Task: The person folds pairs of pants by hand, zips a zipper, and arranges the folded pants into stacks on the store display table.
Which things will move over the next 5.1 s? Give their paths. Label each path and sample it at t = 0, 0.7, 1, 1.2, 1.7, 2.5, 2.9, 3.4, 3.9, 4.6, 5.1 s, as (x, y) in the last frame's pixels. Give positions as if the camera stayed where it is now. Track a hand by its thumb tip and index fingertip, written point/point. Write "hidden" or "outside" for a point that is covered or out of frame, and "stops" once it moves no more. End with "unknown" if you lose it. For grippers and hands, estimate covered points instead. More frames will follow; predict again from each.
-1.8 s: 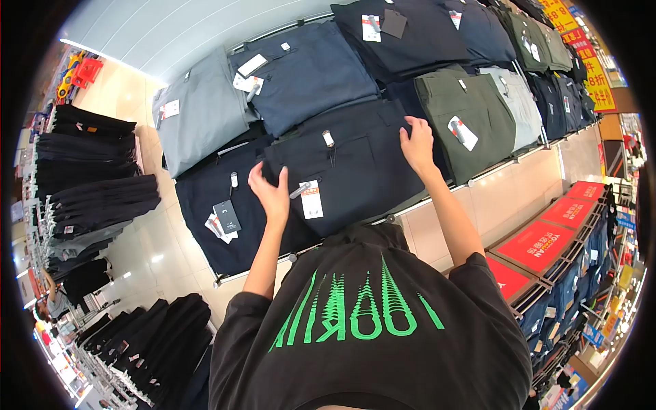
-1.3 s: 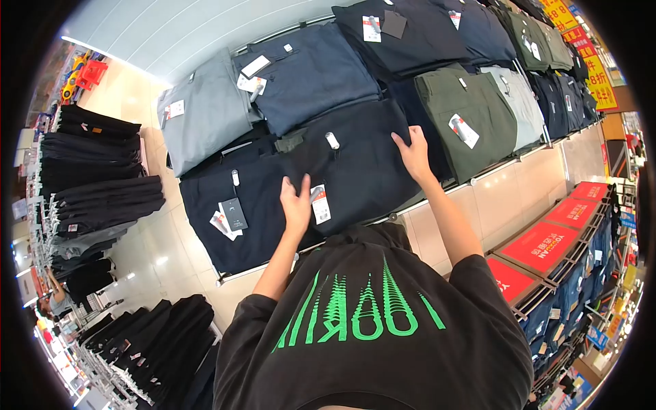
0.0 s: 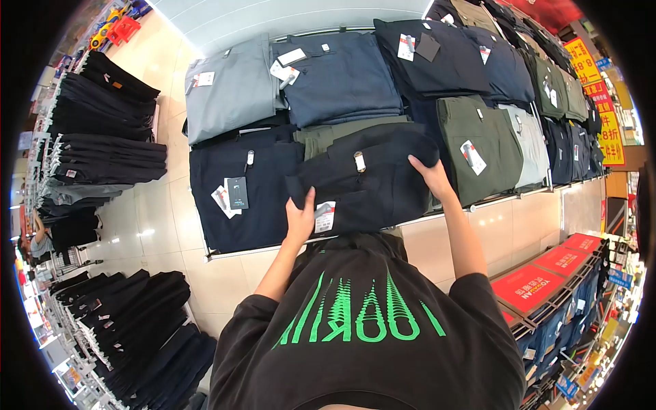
dark navy folded pants: (364, 179) (362, 220) (436, 216) (461, 237) (407, 265) (359, 240) (288, 242) (283, 277) (420, 208) (414, 186) (413, 185)
left hand: (313, 192)/(311, 187) (312, 156)/(332, 147) (321, 183)/(343, 169) (357, 218)/(378, 198) (359, 237)/(370, 220) (254, 235)/(264, 216) (199, 231)/(204, 217) (235, 225)/(256, 198) (313, 170)/(343, 159) (341, 159)/(337, 146) (348, 161)/(342, 145)
right hand: (411, 158)/(417, 146) (418, 260)/(416, 249) (502, 218)/(501, 207) (509, 246)/(523, 221) (477, 266)/(481, 263) (452, 191)/(448, 174) (383, 235)/(391, 219) (322, 327)/(299, 329) (480, 198)/(470, 180) (475, 144)/(463, 140) (483, 153)/(474, 141)

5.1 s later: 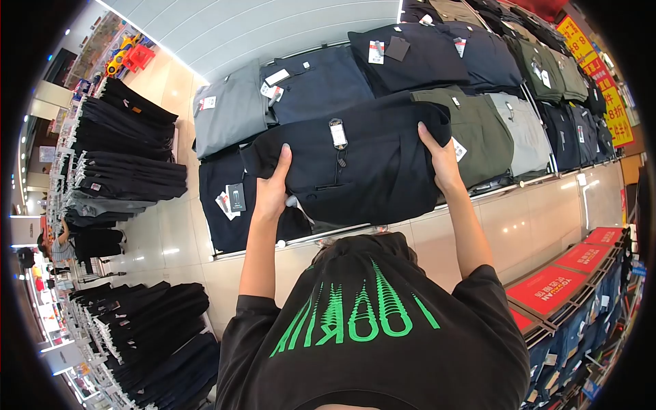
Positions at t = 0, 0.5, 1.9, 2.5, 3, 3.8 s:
dark navy folded pants: (354, 164) (390, 158) (391, 176) (404, 156) (409, 145) (396, 164)
left hand: (287, 148)/(288, 138) (322, 144)/(316, 134) (369, 158)/(371, 145) (342, 131)/(346, 124) (350, 123)/(341, 114) (339, 116)/(340, 112)
right hand: (422, 124)/(418, 117) (449, 132)/(446, 123) (452, 155)/(467, 141) (455, 149)/(445, 132) (444, 137)/(442, 122) (446, 158)/(446, 146)

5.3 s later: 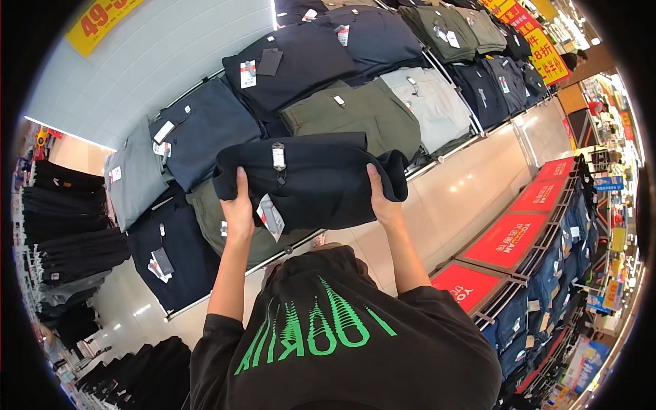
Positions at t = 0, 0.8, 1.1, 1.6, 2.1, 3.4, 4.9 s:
dark navy folded pants: (311, 182) (245, 244) (212, 256) (207, 265) (205, 271) (291, 225) (223, 200)
left hand: (240, 169)/(236, 161) (184, 258)/(180, 244) (147, 254)/(149, 239) (158, 248)/(167, 241) (157, 251)/(169, 248) (223, 206)/(249, 199) (191, 222)/(225, 202)
right hand: (368, 168)/(373, 162) (324, 229)/(315, 207) (265, 232)/(265, 212) (238, 257)/(243, 236) (233, 270)/(239, 244) (306, 189)/(293, 184) (199, 223)/(228, 207)

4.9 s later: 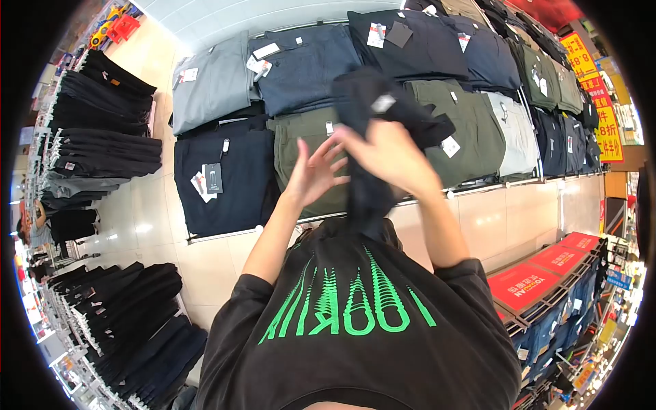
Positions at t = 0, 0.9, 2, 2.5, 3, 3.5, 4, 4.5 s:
dark navy folded pants: (374, 128) (341, 154) (359, 163) (341, 158) (337, 155) (334, 155) (329, 163) (394, 187)
left hand: (300, 140)/(338, 137) (307, 171)/(304, 172) (310, 199)/(323, 189) (290, 173)/(286, 165) (286, 145)/(289, 143) (273, 138)/(277, 133) (280, 122)/(290, 119) (346, 164)/(362, 167)
right hand: (341, 138)/(366, 138) (324, 190)/(322, 162) (382, 126)/(387, 119) (381, 133)/(379, 127) (364, 127)/(372, 124) (379, 153)/(391, 141) (358, 162)/(373, 147) (410, 201)/(422, 174)

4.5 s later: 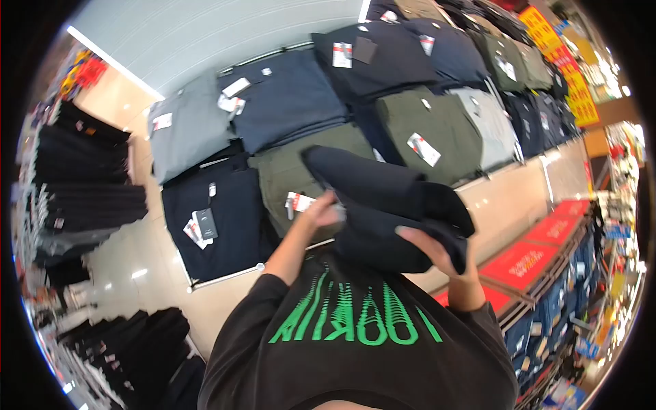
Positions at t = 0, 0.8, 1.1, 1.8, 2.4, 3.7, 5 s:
dark navy folded pants: (384, 210) (410, 227) (327, 278) (261, 251) (278, 239) (307, 198) (308, 195)
left hand: (333, 191)/(349, 191) (362, 217)/(369, 208) (295, 232)/(304, 221) (209, 250)/(214, 241) (220, 234)/(225, 225) (263, 199)/(261, 199) (249, 175)/(241, 176)
right hand: (404, 232)/(413, 205) (460, 257)/(464, 251) (380, 296)/(380, 302) (310, 209)/(314, 198) (337, 208)/(344, 196) (324, 193)/(321, 191) (338, 195)/(338, 192)

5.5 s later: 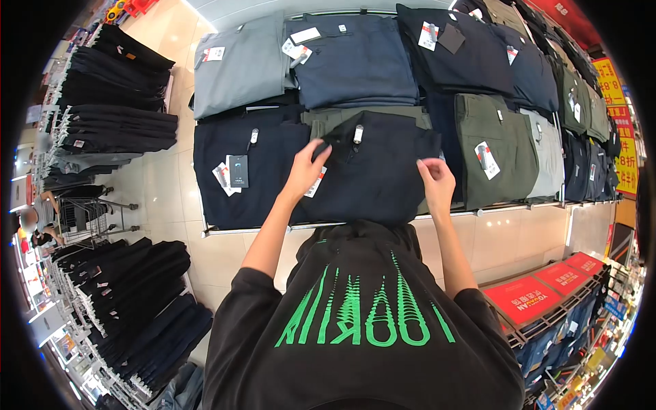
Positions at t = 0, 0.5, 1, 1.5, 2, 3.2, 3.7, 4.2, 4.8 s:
dark navy folded pants: (371, 169) (377, 182) (375, 187) (378, 189) (391, 177) (466, 205) (514, 190) (511, 202) (505, 202)
left hand: (328, 150)/(325, 143) (325, 202)/(337, 188) (311, 185)/(307, 174) (356, 161)/(365, 148) (361, 144)/(362, 155) (452, 145)/(448, 141) (508, 162)/(509, 167) (515, 176)/(511, 174) (445, 175)/(440, 156)
right hand: (420, 163)/(424, 165) (395, 153)/(387, 140) (402, 182)/(394, 170) (400, 166)/(398, 154) (458, 148)/(440, 136) (497, 243)/(512, 213) (542, 179)/(546, 174) (534, 199)/(522, 197) (552, 228)/(549, 219)

